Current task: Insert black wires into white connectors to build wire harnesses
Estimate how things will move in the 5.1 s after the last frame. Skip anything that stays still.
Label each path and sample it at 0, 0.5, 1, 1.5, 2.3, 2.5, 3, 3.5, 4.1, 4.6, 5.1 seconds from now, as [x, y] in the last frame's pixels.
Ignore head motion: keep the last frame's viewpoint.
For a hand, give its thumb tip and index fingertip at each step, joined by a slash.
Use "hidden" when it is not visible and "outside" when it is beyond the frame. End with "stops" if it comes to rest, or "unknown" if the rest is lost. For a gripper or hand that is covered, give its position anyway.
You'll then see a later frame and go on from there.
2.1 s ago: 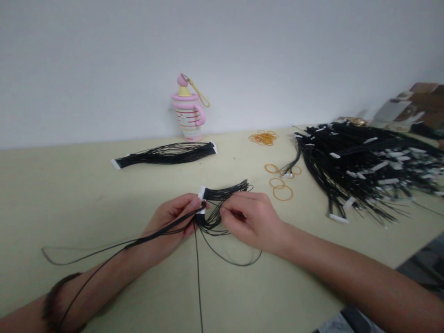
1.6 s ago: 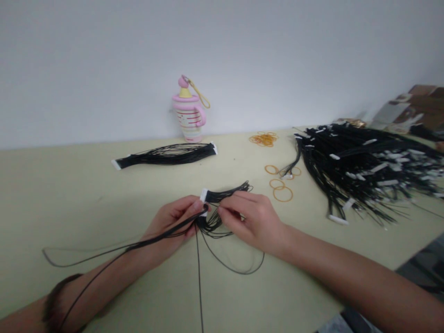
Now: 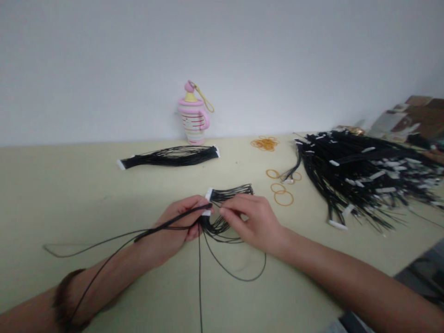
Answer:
black wire harness with white connectors: [217, 213] [236, 235] [227, 214] [226, 209] [222, 205] [221, 203] [219, 202] [219, 205] [218, 210] stops
left hand: [209, 208]/[207, 214] [223, 249]/[218, 264] [222, 216]/[217, 232] [220, 213]/[215, 227] [217, 207]/[216, 222] [217, 208]/[215, 221] [216, 208]/[215, 214] [210, 206]/[211, 212] [208, 207]/[213, 216] stops
right hand: [225, 214]/[223, 216] [239, 199]/[237, 192] [231, 227]/[240, 233] [210, 243]/[208, 242] [219, 231]/[220, 234] [217, 237]/[212, 242] [260, 168]/[256, 173] [253, 172]/[247, 156] [231, 218]/[244, 234] [230, 217]/[239, 234] [228, 212]/[228, 213]

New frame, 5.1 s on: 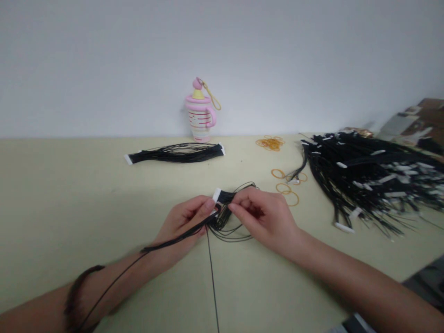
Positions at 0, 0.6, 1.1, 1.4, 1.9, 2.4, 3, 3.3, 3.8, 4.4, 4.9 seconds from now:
black wire harness with white connectors: [222, 209] [223, 210] [223, 212] [225, 213] [213, 190] [210, 180] [228, 208] [216, 196] [215, 190] [219, 201] [220, 204]
left hand: [214, 206]/[219, 214] [213, 209]/[220, 213] [215, 209]/[220, 217] [221, 212]/[219, 224] [200, 181]/[201, 186] [190, 172]/[189, 172] [225, 218]/[221, 230] [214, 196]/[214, 207] [210, 193]/[212, 199] [209, 195]/[214, 203] [207, 199]/[214, 203]
right hand: [235, 209]/[234, 210] [235, 212]/[236, 220] [235, 213]/[233, 217] [233, 215]/[229, 217] [236, 198]/[237, 206] [234, 205]/[234, 210] [261, 180]/[256, 178] [206, 269]/[197, 264] [291, 144]/[285, 146] [239, 207]/[228, 209] [238, 207]/[232, 215]

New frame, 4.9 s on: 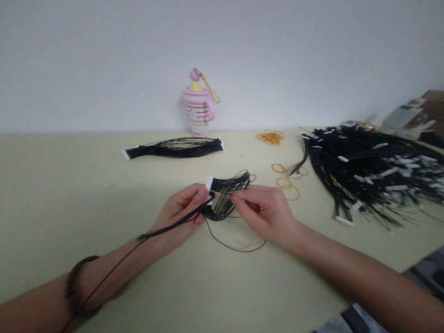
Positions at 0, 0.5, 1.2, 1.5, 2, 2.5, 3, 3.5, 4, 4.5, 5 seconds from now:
black wire harness with white connectors: [219, 199] [220, 199] [221, 203] [222, 205] [226, 205] [215, 192] [221, 216] [219, 195] stops
left hand: [206, 193]/[213, 197] [206, 194]/[213, 197] [209, 199]/[214, 205] [211, 200]/[217, 208] [219, 207]/[221, 216] [206, 185]/[206, 189] [205, 211]/[197, 231] [215, 195]/[213, 206] [217, 199]/[213, 213] [218, 199]/[211, 212] [218, 194]/[211, 208]
right hand: [238, 202]/[232, 209] [237, 202]/[234, 212] [238, 205]/[237, 218] [236, 205]/[237, 221] [230, 215]/[234, 225] [230, 211]/[232, 219] [246, 188]/[245, 184] [222, 247]/[217, 235] [205, 244]/[191, 243] [205, 246]/[201, 239] [204, 264]/[199, 251]

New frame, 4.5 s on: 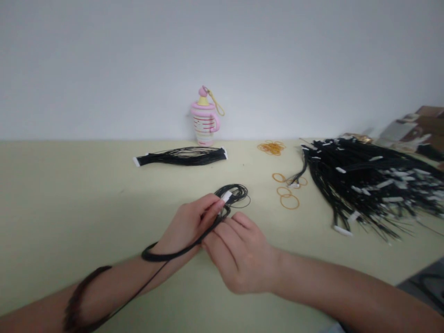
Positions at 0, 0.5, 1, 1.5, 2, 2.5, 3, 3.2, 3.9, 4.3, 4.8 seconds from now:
black wire harness with white connectors: [227, 203] [226, 201] [210, 184] [225, 204] [228, 209] [228, 210] [229, 211] [229, 212] [208, 183] [211, 205] [220, 209]
left hand: [224, 206]/[217, 218] [223, 201]/[216, 214] [200, 183]/[201, 185] [216, 200]/[216, 211] [219, 206]/[221, 219] [220, 210]/[220, 222] [223, 212]/[226, 220] [224, 214]/[225, 223] [198, 176]/[195, 177] [196, 179]/[192, 204] [218, 220]/[211, 217]
right hand: [212, 249]/[208, 242] [209, 267]/[205, 255] [296, 145]/[287, 158] [246, 199]/[237, 183] [239, 213]/[235, 213] [239, 215]/[234, 215] [238, 216]/[234, 218] [236, 218]/[232, 219] [243, 198]/[241, 206] [244, 216]/[239, 215] [235, 217]/[229, 203]

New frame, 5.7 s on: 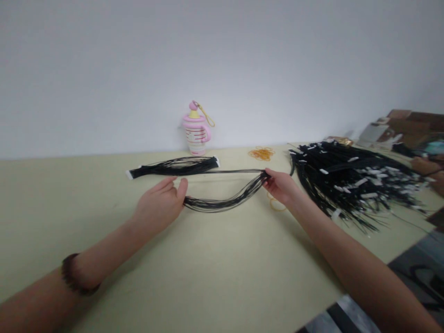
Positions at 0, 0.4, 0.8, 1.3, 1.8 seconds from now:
black wire harness with white connectors: [223, 199] [224, 200] [214, 188] [207, 185] [205, 190]
left hand: [184, 199]/[189, 188] [193, 207]/[180, 209] [179, 187]/[174, 184] [166, 188]/[157, 195] [162, 189]/[159, 193]
right hand: [265, 169]/[265, 171] [267, 168]/[262, 169] [264, 170]/[260, 173] [253, 176]/[255, 178] [249, 184]/[249, 184]

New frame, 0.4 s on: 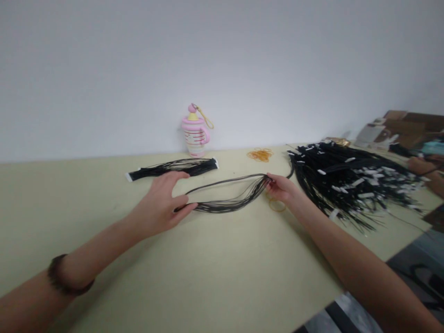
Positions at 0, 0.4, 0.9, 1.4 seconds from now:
black wire harness with white connectors: [223, 201] [214, 190] [207, 187] [205, 191]
left hand: [193, 208]/[180, 211] [179, 189]/[175, 186] [167, 189]/[158, 197] [163, 191]/[159, 194]
right hand: [266, 169]/[261, 170] [263, 171]/[260, 174] [253, 177]/[255, 180] [249, 185]/[248, 185]

